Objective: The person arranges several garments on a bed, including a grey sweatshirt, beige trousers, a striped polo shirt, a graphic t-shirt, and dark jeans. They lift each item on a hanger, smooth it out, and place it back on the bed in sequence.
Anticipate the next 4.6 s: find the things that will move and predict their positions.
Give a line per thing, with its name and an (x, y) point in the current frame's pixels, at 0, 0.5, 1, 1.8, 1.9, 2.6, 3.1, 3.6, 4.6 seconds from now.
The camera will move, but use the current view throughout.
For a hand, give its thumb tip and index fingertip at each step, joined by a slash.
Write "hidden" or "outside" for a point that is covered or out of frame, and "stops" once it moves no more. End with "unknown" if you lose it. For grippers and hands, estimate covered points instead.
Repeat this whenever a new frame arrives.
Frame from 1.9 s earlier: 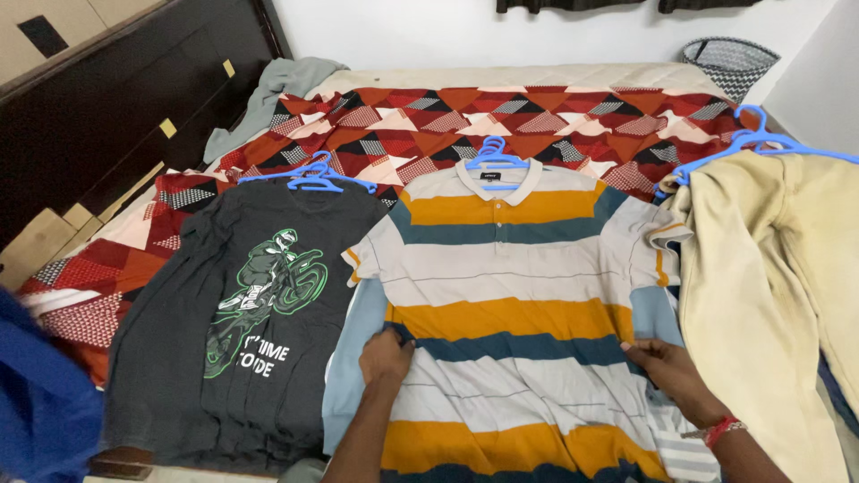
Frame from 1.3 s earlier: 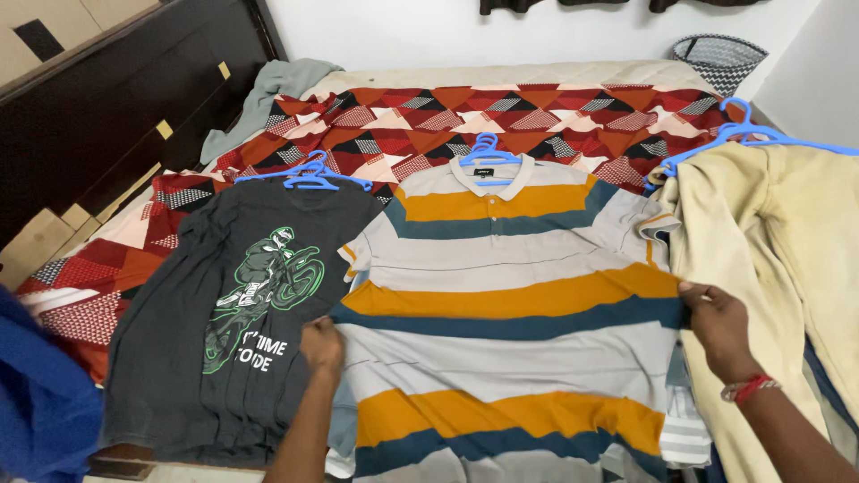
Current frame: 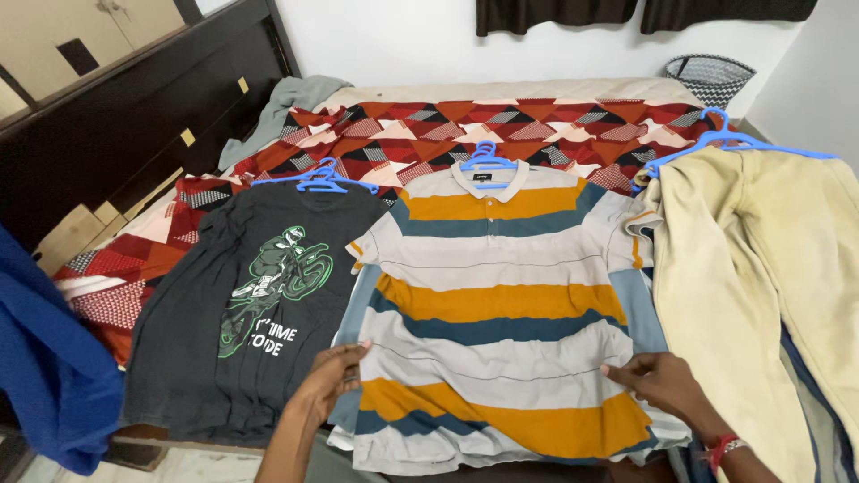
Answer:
left hand: (367, 348)/(368, 354) (343, 347)/(359, 357) (349, 366)/(352, 373) (322, 455)/(308, 421) (324, 436)/(302, 407) (383, 261)/(378, 277) (374, 238)/(363, 239) (395, 279)/(375, 269) (396, 299)/(374, 288)
right hand: (609, 372)/(630, 387) (678, 346)/(659, 360) (703, 352)/(684, 346) (738, 469)/(731, 443) (732, 446)/(730, 436) (600, 259)/(603, 282) (648, 243)/(637, 242) (617, 279)/(634, 286) (612, 295)/(624, 306)

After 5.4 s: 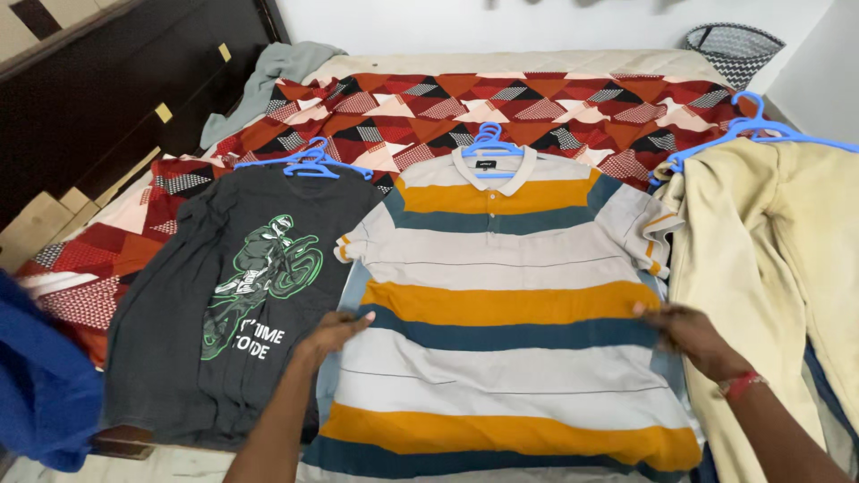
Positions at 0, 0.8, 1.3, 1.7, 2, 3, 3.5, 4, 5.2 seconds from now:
striped polo shirt: (502, 311) (490, 313) (486, 317) (493, 319) (492, 319) (494, 283) stops
left hand: (369, 312)/(358, 323) (362, 348)/(344, 343) (319, 346)/(314, 349) (331, 418)/(324, 402) (344, 419)/(332, 399) (426, 320)/(406, 282) (411, 293)/(388, 258) (422, 310)/(389, 240) (439, 330)/(402, 271)
right hand: (639, 311)/(647, 315) (643, 384)/(660, 379) (672, 421)/(673, 422) (669, 441)/(674, 426) (673, 441)/(671, 431) (583, 380)/(592, 314) (590, 296)/(602, 268) (581, 318)/(593, 248) (585, 284)/(588, 249)

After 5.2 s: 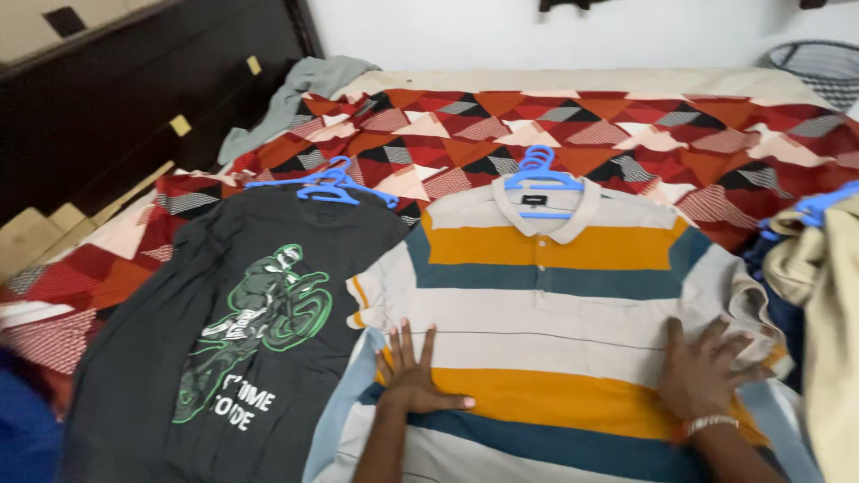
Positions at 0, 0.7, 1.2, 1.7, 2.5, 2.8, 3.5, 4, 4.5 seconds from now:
dark graphic t-shirt on a blue hanger: (252, 341) (252, 341) (252, 341) (251, 332) (245, 325) (252, 415) (254, 427) (257, 424) (268, 432)
left hand: (468, 409)/(428, 323) (469, 414)/(432, 327) (468, 400)/(430, 330) (325, 318)/(308, 309) (215, 313)/(225, 320) (277, 336)/(258, 337) (298, 344)/(275, 344) (297, 308)/(285, 295) (301, 324)/(271, 308)
right hand: (668, 368)/(674, 322) (485, 426)/(498, 317) (484, 431)/(502, 323) (485, 429)/(503, 322) (485, 429)/(504, 325) (488, 424)/(505, 321) stops

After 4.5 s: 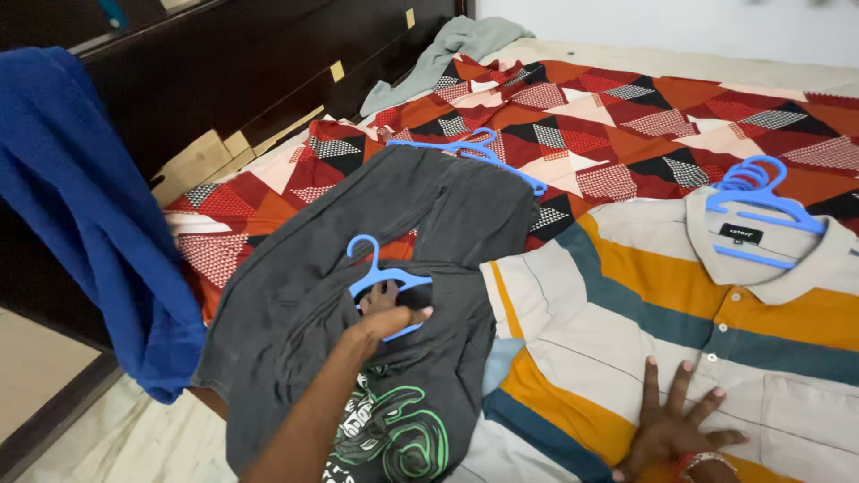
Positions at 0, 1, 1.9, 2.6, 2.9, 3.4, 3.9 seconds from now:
dark graphic t-shirt on a blue hanger: (369, 396) (298, 374) outside outside hidden hidden hidden
left hand: (424, 304)/(396, 280) (294, 117)/(277, 69) unknown
right hand: (615, 474)/(654, 363) (631, 448)/(660, 412) (468, 291)/(538, 179) unknown

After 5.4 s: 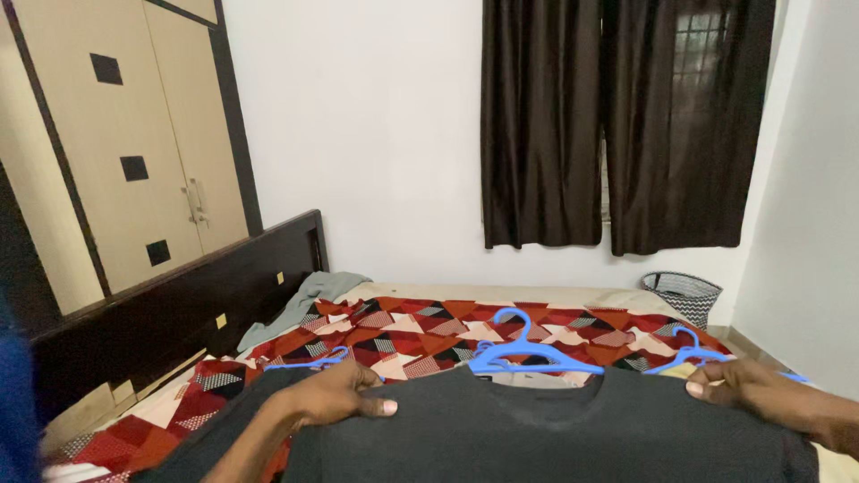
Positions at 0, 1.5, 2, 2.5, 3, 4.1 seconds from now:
dark graphic t-shirt on a blue hanger: (537, 440) outside (510, 452) (515, 432) (517, 431) (514, 465)
left hand: (391, 413)/(385, 413) outside/(397, 474) (413, 374)/(408, 363) (428, 345)/(428, 339) (428, 355)/(430, 351) (398, 420)/(379, 413)
right hand: (688, 384)/(698, 400) outside (592, 390)/(594, 390) (591, 348)/(589, 344) (599, 342)/(596, 348) (621, 443)/(636, 414)

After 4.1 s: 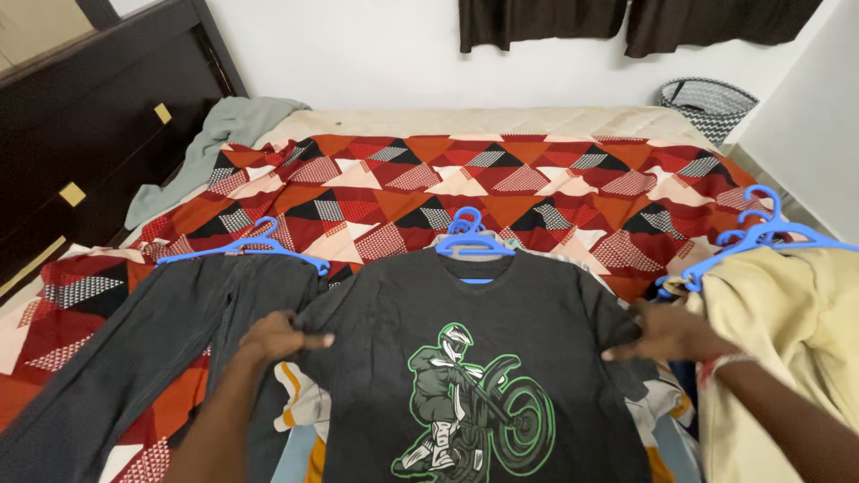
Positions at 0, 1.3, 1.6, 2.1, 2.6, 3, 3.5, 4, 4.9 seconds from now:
dark graphic t-shirt on a blue hanger: (472, 382) (466, 402) (464, 397) (472, 400) (469, 412) (474, 434) (475, 436) (481, 475) (482, 386)
left hand: (320, 338)/(296, 325) (369, 457)/(363, 384) (369, 458)/(363, 384) (375, 456)/(368, 383) (366, 451)/(317, 412) (309, 435)/(301, 439) outside outside (272, 424)/(270, 387)
right hand: (609, 351)/(630, 308) (662, 342)/(674, 322) (655, 336)/(657, 333) (654, 388)/(638, 355) (608, 422)/(649, 416) (665, 409)/(657, 409) (714, 478)/(702, 455) outside (710, 407)/(691, 376)

